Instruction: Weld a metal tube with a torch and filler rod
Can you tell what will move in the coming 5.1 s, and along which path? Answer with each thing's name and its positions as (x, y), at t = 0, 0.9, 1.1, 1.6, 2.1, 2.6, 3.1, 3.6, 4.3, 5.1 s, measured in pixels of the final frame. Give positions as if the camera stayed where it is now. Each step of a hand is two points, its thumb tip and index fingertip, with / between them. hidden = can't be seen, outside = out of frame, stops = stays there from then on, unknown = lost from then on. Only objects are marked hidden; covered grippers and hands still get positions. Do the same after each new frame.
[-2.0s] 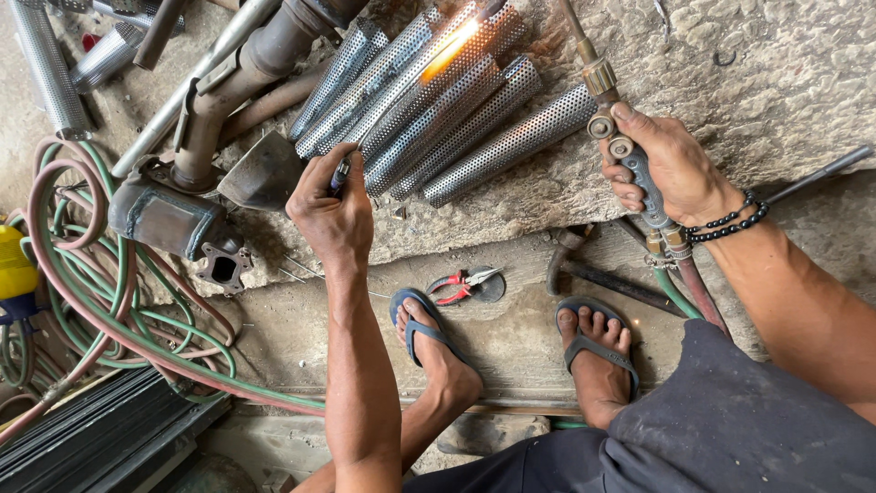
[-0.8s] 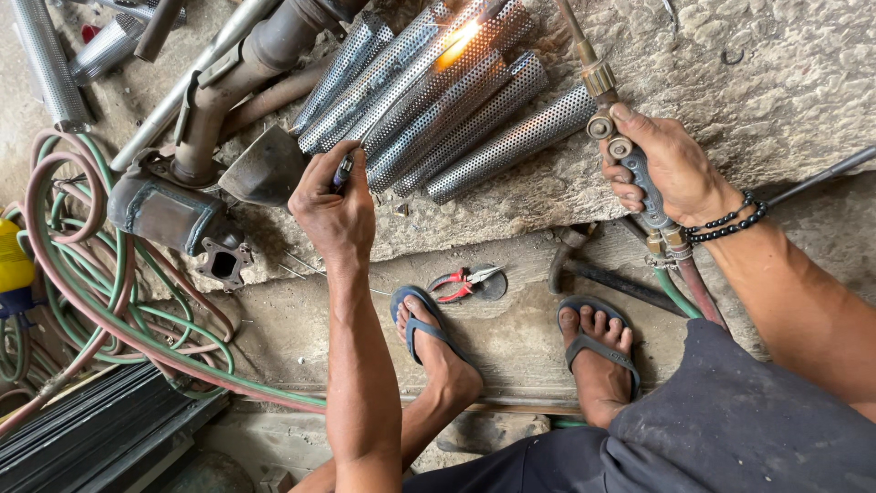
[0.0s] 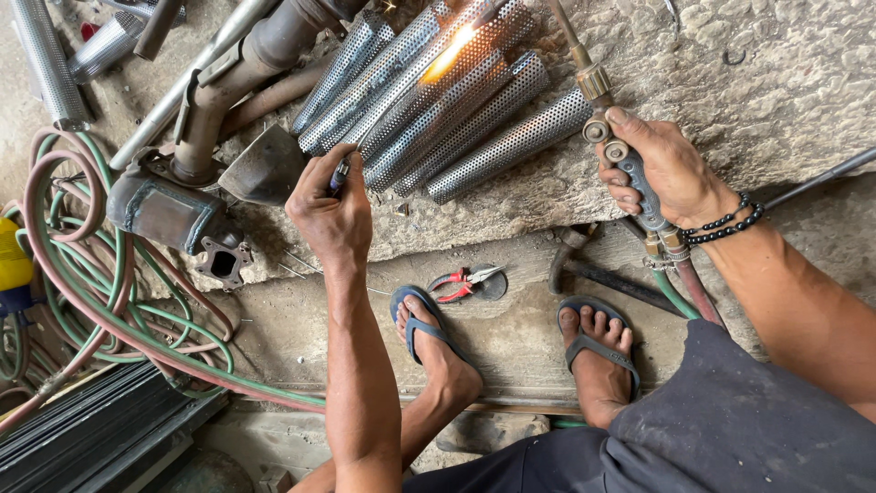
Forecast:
gas welding torch: (615, 144) (609, 146) (609, 146) (603, 148) (598, 150) (595, 153) (593, 156) (585, 157) (581, 160) (575, 163)
left hand: (357, 152)/(358, 148) (356, 157)/(360, 150) (353, 160)/(356, 153) (352, 160)/(356, 154) (350, 162)/(353, 156) (349, 163)/(352, 157) (347, 166)/(349, 161) (343, 168)/(346, 161) (342, 169)/(346, 166) (342, 174)/(344, 169)
right hand: (615, 112)/(599, 154) (600, 106)/(600, 155) (599, 107)/(601, 155) (593, 108)/(598, 158) (591, 112)/(599, 164) (586, 111)/(595, 163) (584, 116)/(591, 169) (578, 117)/(586, 170) (571, 122)/(577, 177) (565, 125)/(575, 177)

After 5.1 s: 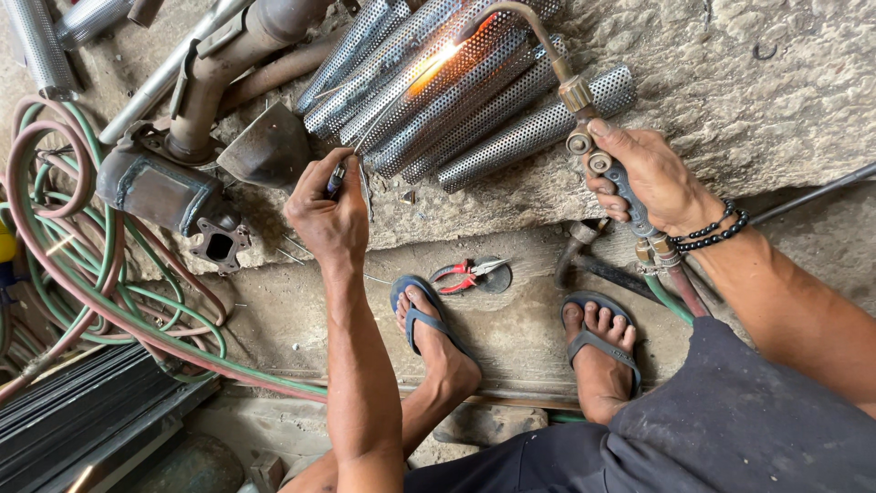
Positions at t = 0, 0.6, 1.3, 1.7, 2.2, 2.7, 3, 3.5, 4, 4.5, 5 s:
gas welding torch: (600, 155) (590, 158) (582, 162) (578, 164) (577, 165) (573, 166) (572, 168) (562, 169) (557, 184) (511, 226) (516, 216)
filler rod with purple handle: (353, 149) (349, 153) (347, 156) (346, 158) (344, 160) (340, 163) (338, 167) (337, 167) (304, 190) (307, 218) (316, 188)
left hand: (353, 156)/(356, 151) (345, 161)/(351, 155) (345, 165)/(350, 161) (344, 167)/(348, 162) (341, 170)/(345, 164) (338, 171)/(342, 165) (336, 175)/(339, 169) (334, 175)/(339, 171) (305, 200)/(305, 194) (303, 237)/(301, 227) (308, 216)/(309, 199)
right hand: (592, 114)/(598, 169) (584, 118)/(592, 171) (575, 125)/(584, 175) (570, 125)/(581, 177) (568, 126)/(579, 177) (565, 128)/(576, 177) (562, 129)/(576, 179) (553, 134)/(566, 182) (555, 141)/(539, 196) (510, 193)/(497, 235) (515, 196)/(509, 214)

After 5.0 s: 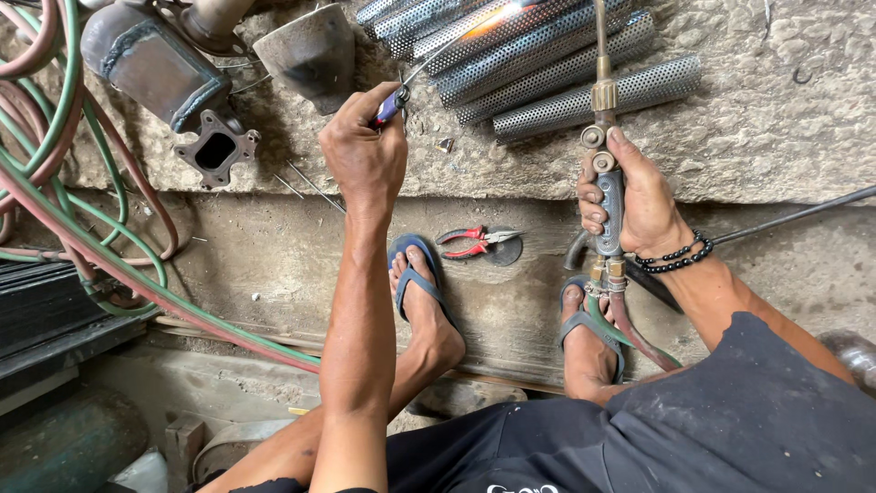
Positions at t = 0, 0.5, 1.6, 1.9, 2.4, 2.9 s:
gas welding torch: (605, 155) (606, 153) (604, 156) (618, 157) (625, 158) (617, 160)
filler rod with purple handle: (411, 78) (415, 75) (405, 81) (349, 111) (345, 132) (349, 133)
left hand: (389, 108)/(400, 88) (395, 101)/(405, 85) (383, 108)/(392, 95) (336, 132)/(342, 117) (334, 156)/(336, 138) (332, 163)/(337, 145)
right hand: (614, 131)/(595, 153) (613, 125)/(600, 165) (611, 130)/(598, 169) (634, 124)/(594, 177) (648, 127)/(598, 179) (634, 134)/(592, 180)

